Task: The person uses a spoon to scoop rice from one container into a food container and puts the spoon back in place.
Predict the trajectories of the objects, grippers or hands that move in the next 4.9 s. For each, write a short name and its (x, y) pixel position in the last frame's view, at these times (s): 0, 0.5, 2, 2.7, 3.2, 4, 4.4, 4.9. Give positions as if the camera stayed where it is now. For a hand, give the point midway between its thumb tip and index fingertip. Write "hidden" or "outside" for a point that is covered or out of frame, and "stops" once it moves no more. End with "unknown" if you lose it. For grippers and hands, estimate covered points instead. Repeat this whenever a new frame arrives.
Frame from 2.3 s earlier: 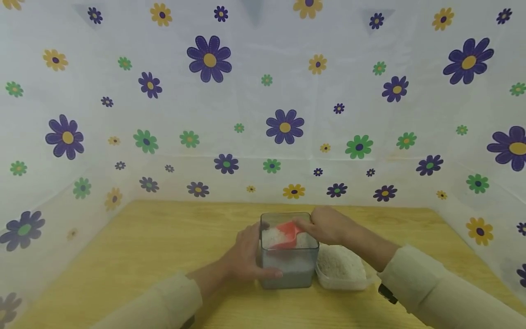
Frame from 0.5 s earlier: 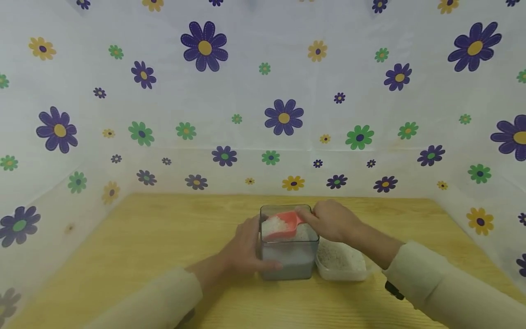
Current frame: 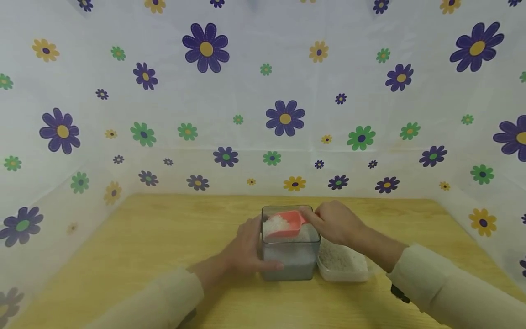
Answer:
red plastic scoop: (288, 224) (290, 225) (354, 212) (376, 232) (377, 234) (376, 235) (372, 240) (367, 242)
right hand: (301, 217) (304, 218) (367, 207) (387, 225) (391, 229) (390, 232) (386, 234) (377, 235)

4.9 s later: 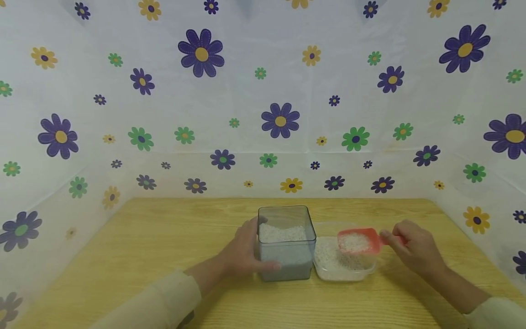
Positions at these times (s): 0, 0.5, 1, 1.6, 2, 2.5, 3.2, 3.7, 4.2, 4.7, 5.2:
red plastic scoop: (362, 241) (360, 244) (359, 244) (360, 246) (356, 245) (352, 237) (360, 244) (362, 232) (335, 196) (296, 215) (278, 226)
right hand: (372, 234) (367, 239) (367, 241) (368, 242) (364, 242) (362, 233) (368, 228) (375, 215) (350, 186) (290, 204) (273, 214)

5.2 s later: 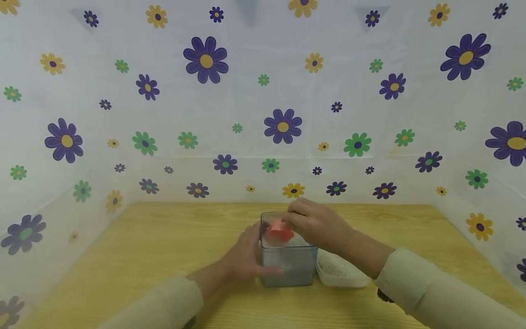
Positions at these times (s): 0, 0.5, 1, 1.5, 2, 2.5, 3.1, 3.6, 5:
right hand: (276, 219) (279, 219) (280, 222) (281, 223) (282, 223) (283, 222) (282, 229) (282, 224) (284, 218)

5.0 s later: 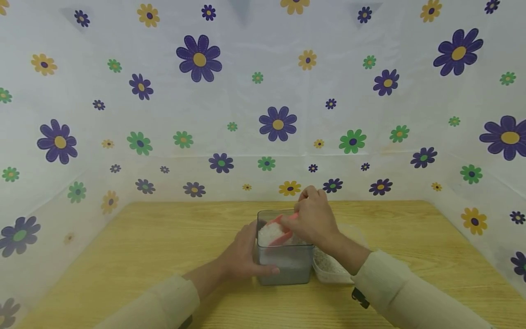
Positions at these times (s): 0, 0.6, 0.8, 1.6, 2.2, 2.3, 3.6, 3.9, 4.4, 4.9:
red plastic scoop: (276, 231) (277, 229) (277, 229) (298, 210) (328, 205) (331, 206) (338, 239) (335, 244) stops
right hand: (280, 216) (283, 216) (285, 215) (305, 202) (332, 202) (335, 203) (340, 229) (339, 233) (338, 234) (334, 235)

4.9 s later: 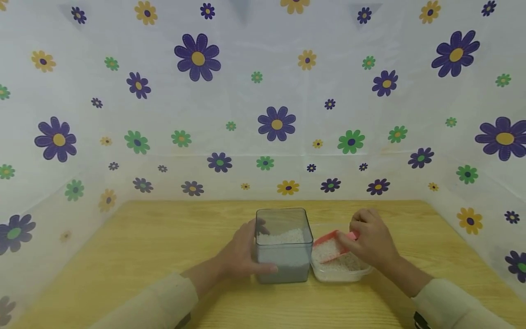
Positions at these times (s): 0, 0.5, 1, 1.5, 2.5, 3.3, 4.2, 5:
red plastic scoop: (331, 246) (332, 247) (331, 247) (331, 241) (332, 235) (331, 231) (300, 223) (289, 245)
right hand: (332, 234) (331, 233) (331, 234) (329, 233) (331, 229) (335, 227) (303, 210) (286, 224)

